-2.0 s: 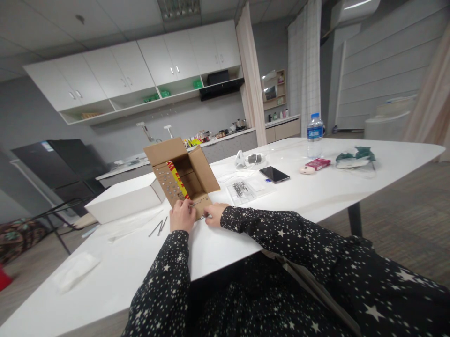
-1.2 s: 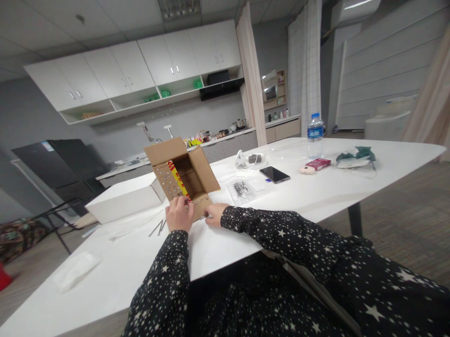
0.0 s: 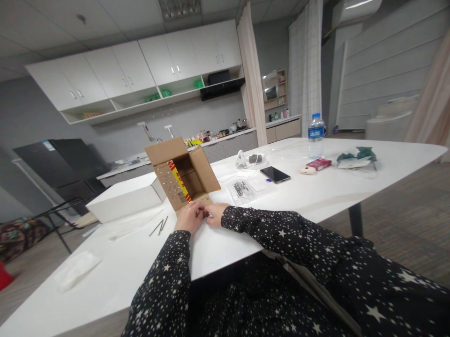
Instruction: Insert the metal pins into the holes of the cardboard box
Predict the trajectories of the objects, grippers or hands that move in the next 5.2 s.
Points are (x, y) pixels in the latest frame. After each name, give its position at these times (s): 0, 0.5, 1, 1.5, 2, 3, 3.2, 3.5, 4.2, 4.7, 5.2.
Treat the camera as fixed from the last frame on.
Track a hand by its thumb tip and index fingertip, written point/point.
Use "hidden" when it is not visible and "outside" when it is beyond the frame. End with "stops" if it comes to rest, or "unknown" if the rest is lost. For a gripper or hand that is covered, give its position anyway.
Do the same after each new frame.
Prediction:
small metal pin: (205, 213) (204, 213) (199, 207) (195, 206) (193, 205) (192, 204) (191, 204) (191, 204) hidden hidden hidden
left hand: (201, 211)/(205, 211) (202, 213)/(205, 213) (199, 209)/(200, 207) (196, 209)/(197, 205) (192, 209)/(195, 205) (192, 207)/(193, 204) (192, 207)/(192, 205) (192, 207)/(192, 205) (191, 203)/(190, 201) (193, 204)/(195, 201) (198, 206)/(199, 203)

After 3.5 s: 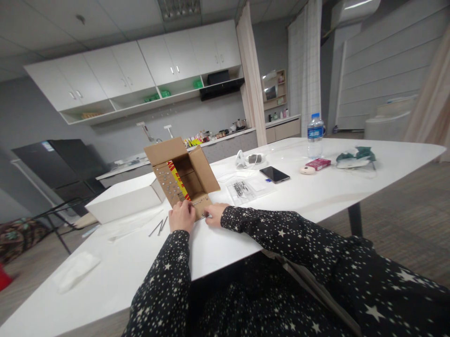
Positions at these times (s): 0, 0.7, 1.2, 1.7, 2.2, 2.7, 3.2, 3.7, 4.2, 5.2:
small metal pin: hidden hidden hidden hidden (205, 213) (205, 213) (205, 214) (196, 207) (195, 205) (193, 203)
left hand: (192, 207)/(192, 206) (190, 203)/(190, 201) (193, 204)/(195, 201) (198, 206)/(199, 203) (202, 211)/(205, 210) (203, 212)/(205, 212) (201, 213)/(205, 212) (195, 208)/(196, 205) stops

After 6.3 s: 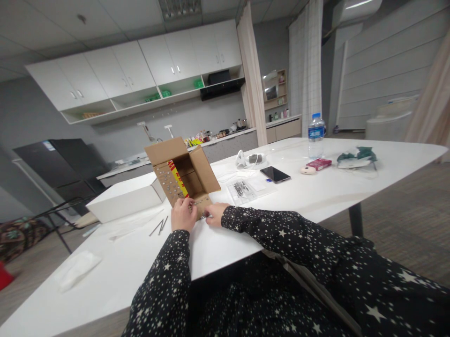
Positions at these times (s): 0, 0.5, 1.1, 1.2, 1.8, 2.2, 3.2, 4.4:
small metal pin: hidden hidden hidden hidden hidden (203, 211) (197, 205) (196, 206)
left hand: (193, 206)/(194, 203) (193, 206)/(193, 205) (191, 204)/(192, 202) (191, 203)/(191, 202) (199, 207)/(200, 205) (201, 209)/(203, 209) (196, 208)/(197, 205) (197, 208)/(198, 203)

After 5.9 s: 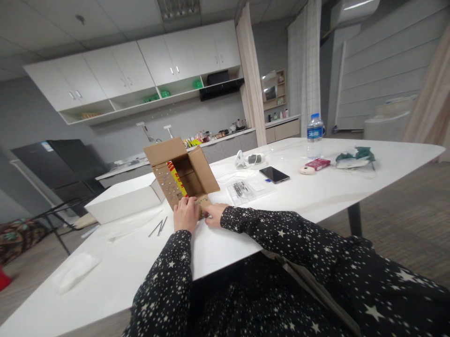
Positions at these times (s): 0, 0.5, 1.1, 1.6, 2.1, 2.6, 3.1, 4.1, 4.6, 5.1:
small metal pin: hidden hidden hidden hidden (203, 211) (204, 212) (203, 212) (198, 205) stops
left hand: (195, 206)/(196, 200) (195, 205)/(195, 202) (193, 204)/(192, 205) (195, 202)/(196, 200) (202, 207)/(203, 205) (202, 210)/(205, 208) (202, 209)/(204, 208) (197, 207)/(200, 203) stops

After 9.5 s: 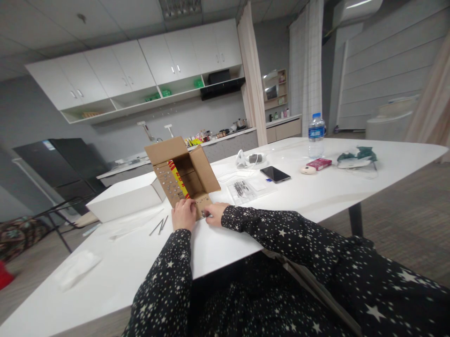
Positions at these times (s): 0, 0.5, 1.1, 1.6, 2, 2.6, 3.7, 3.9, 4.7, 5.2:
left hand: (193, 206)/(195, 204) (201, 207)/(205, 203) (201, 206)/(203, 205) (200, 207)/(203, 199) (199, 205)/(202, 199) (199, 202)/(199, 201) (204, 204)/(204, 205) (203, 207)/(204, 207) (203, 212)/(205, 211) (202, 211)/(204, 208)

